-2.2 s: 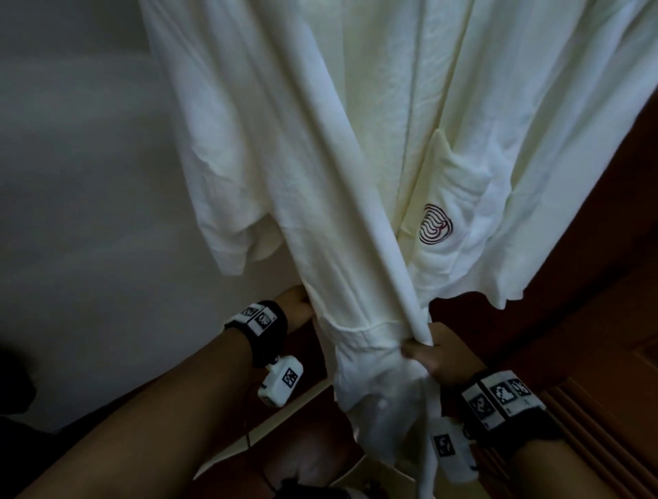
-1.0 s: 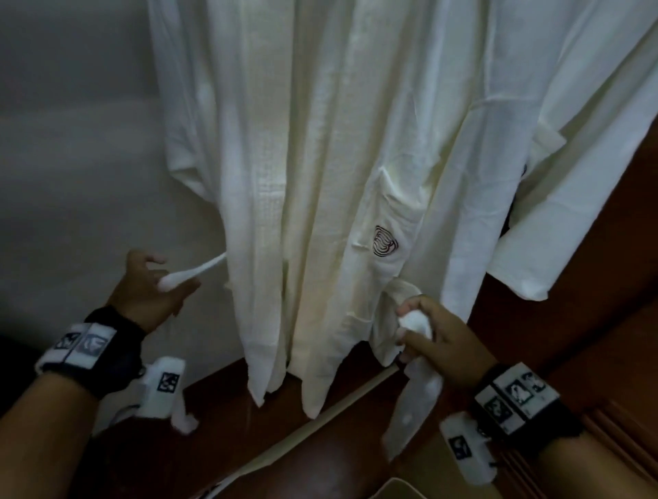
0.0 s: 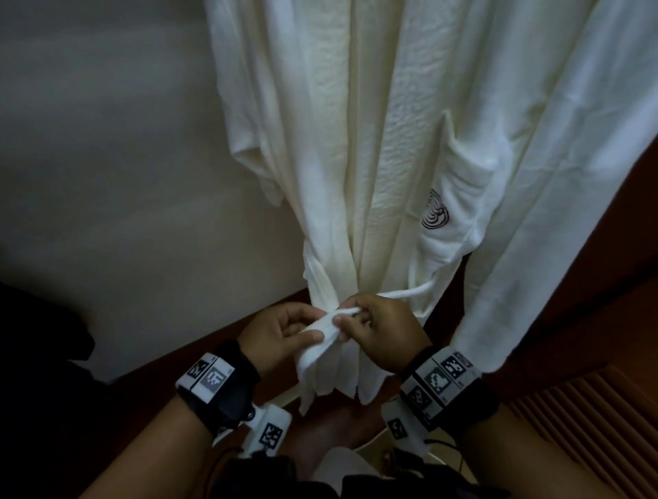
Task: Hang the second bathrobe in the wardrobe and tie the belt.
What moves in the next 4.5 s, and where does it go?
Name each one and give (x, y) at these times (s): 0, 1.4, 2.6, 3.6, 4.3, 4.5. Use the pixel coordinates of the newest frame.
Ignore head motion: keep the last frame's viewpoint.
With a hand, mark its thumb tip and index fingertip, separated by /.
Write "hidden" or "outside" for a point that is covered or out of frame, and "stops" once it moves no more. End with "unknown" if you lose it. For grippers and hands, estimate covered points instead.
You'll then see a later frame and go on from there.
white bathrobe belt: (331, 322) (327, 306) (413, 411) (436, 456) (360, 285) (348, 262)
left hand: (325, 334)/(327, 319) (310, 299)/(326, 292) (345, 398)/(359, 386) (424, 483)/(449, 482) (147, 296)/(150, 295) (194, 250)/(200, 248)
right hand: (337, 317)/(337, 313) (358, 260)/(348, 246) (518, 453)/(509, 441) (438, 493)/(438, 427) (560, 288)/(552, 275) (483, 271)/(484, 294)

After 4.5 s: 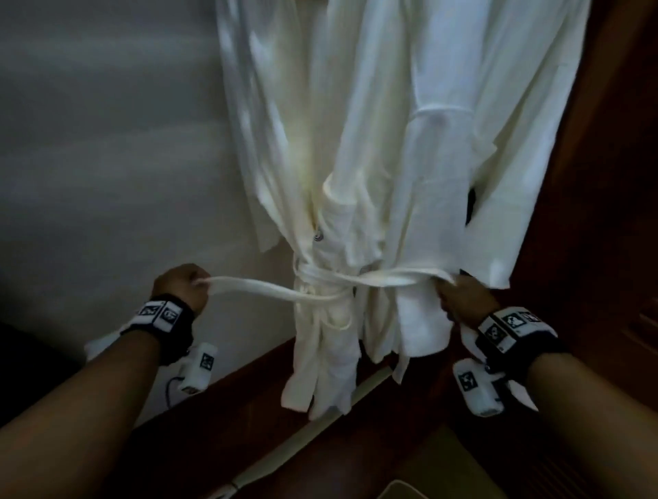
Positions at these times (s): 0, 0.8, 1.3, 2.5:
white bathrobe belt: (329, 283) (308, 309) (318, 326) (322, 289)
left hand: (204, 284)/(208, 283) (308, 299)/(316, 291) (316, 349)/(318, 337) (278, 328)/(279, 317)
right hand: (434, 281)/(437, 299) (315, 364)/(327, 371) (335, 312)/(321, 308) (395, 224)/(395, 170)

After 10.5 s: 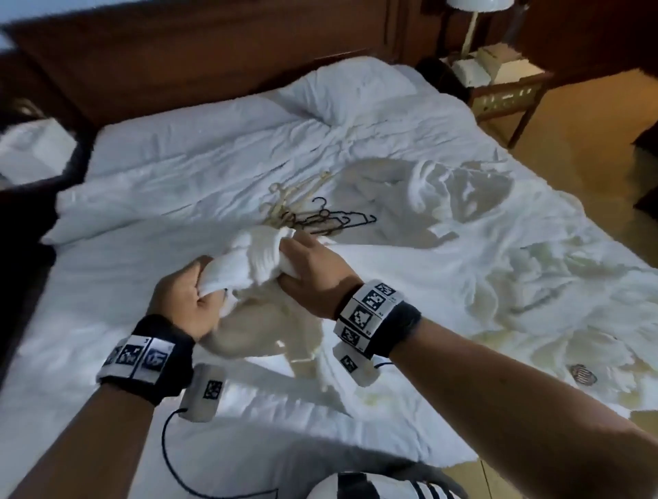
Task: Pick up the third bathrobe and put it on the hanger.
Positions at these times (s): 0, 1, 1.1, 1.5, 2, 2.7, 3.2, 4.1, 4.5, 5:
white bathrobe: (283, 303) (225, 355) (225, 355) (225, 355) (225, 355) (208, 341) (163, 324) (229, 399) (246, 387) (112, 394)
dark red plastic hanger: (308, 223) (308, 223) (308, 223) (308, 223) (307, 244) (279, 229) (309, 156) (282, 324) (300, 322) (189, 207)
left hand: (218, 286)/(219, 277) (185, 347)/(186, 335) (190, 336)/(192, 328) (188, 339)/(185, 331) (209, 348)/(197, 331) (160, 350)/(162, 353) outside (210, 472)/(192, 430) (221, 430)/(224, 411) outside
right hand: (279, 279)/(285, 264) (269, 302)/(265, 292) (283, 296)/(280, 288) (281, 273)/(277, 264) (280, 288)/(271, 280) (246, 245)/(255, 253) (254, 181)/(265, 186) (264, 428)/(260, 394) (274, 455)/(272, 393) (149, 316)/(170, 307)

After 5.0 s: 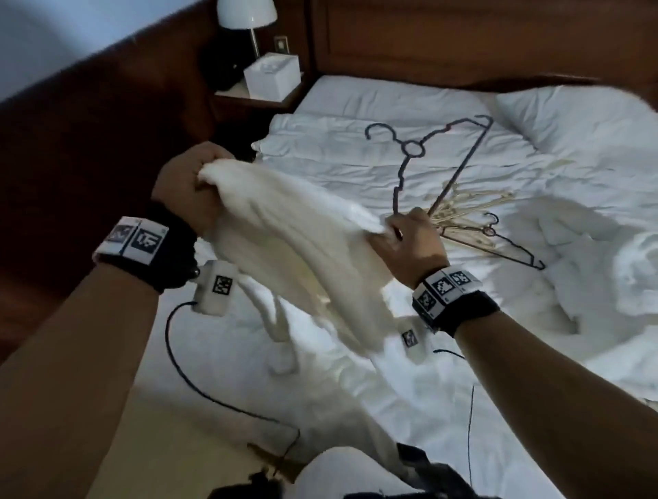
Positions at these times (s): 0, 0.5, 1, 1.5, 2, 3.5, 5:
white bathrobe: (314, 278) (326, 316) (334, 303) (334, 303) (293, 294) (410, 214) (483, 356)
dark red plastic hanger: (432, 165) (460, 260) (450, 261) (421, 254) (374, 247) (555, 58) (590, 215)
left hand: (228, 181)/(241, 165) (285, 326)/(288, 303) (322, 321)/(329, 301) (337, 296)/(358, 281) (218, 264)/(225, 259) (384, 81)/(387, 78) (466, 289)/(486, 282)
right hand: (373, 236)/(385, 238) (406, 315)/(408, 308) (400, 335)/(404, 319) (385, 309)/(388, 298) (335, 283)/(346, 284) (508, 105)/(508, 120) (581, 331)/(547, 331)

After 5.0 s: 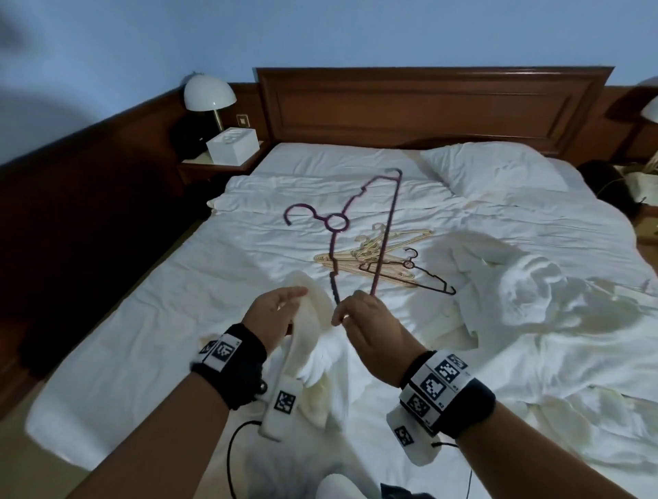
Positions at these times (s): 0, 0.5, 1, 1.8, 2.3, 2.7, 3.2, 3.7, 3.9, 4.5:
white bathrobe: (314, 355) (314, 350) (312, 349) (308, 368) (302, 365) (298, 367) (315, 371) (305, 380) (301, 381) (153, 337)
dark red plastic hanger: (360, 235) (317, 272) (364, 330) (378, 364) (355, 385) (343, 394) (349, 382) (335, 402) (314, 394) (121, 289)
left hand: (298, 300)/(311, 293) (295, 281)/(308, 287) (300, 296)/(310, 299) (298, 333)/(288, 329) (318, 317)/(315, 328) (322, 321)/(314, 320) (336, 375)/(336, 356) (317, 391)/(336, 373) (299, 380)/(317, 348) (100, 294)/(109, 267)
right hand: (349, 319)/(335, 323) (332, 334)/(326, 304) (366, 288)/(366, 308) (369, 323)/(376, 343) (351, 344)/(359, 364) (337, 351)/(348, 370) (356, 349)/(354, 360) (332, 391)/(337, 378) (344, 378)/(349, 373) (141, 311)/(169, 273)

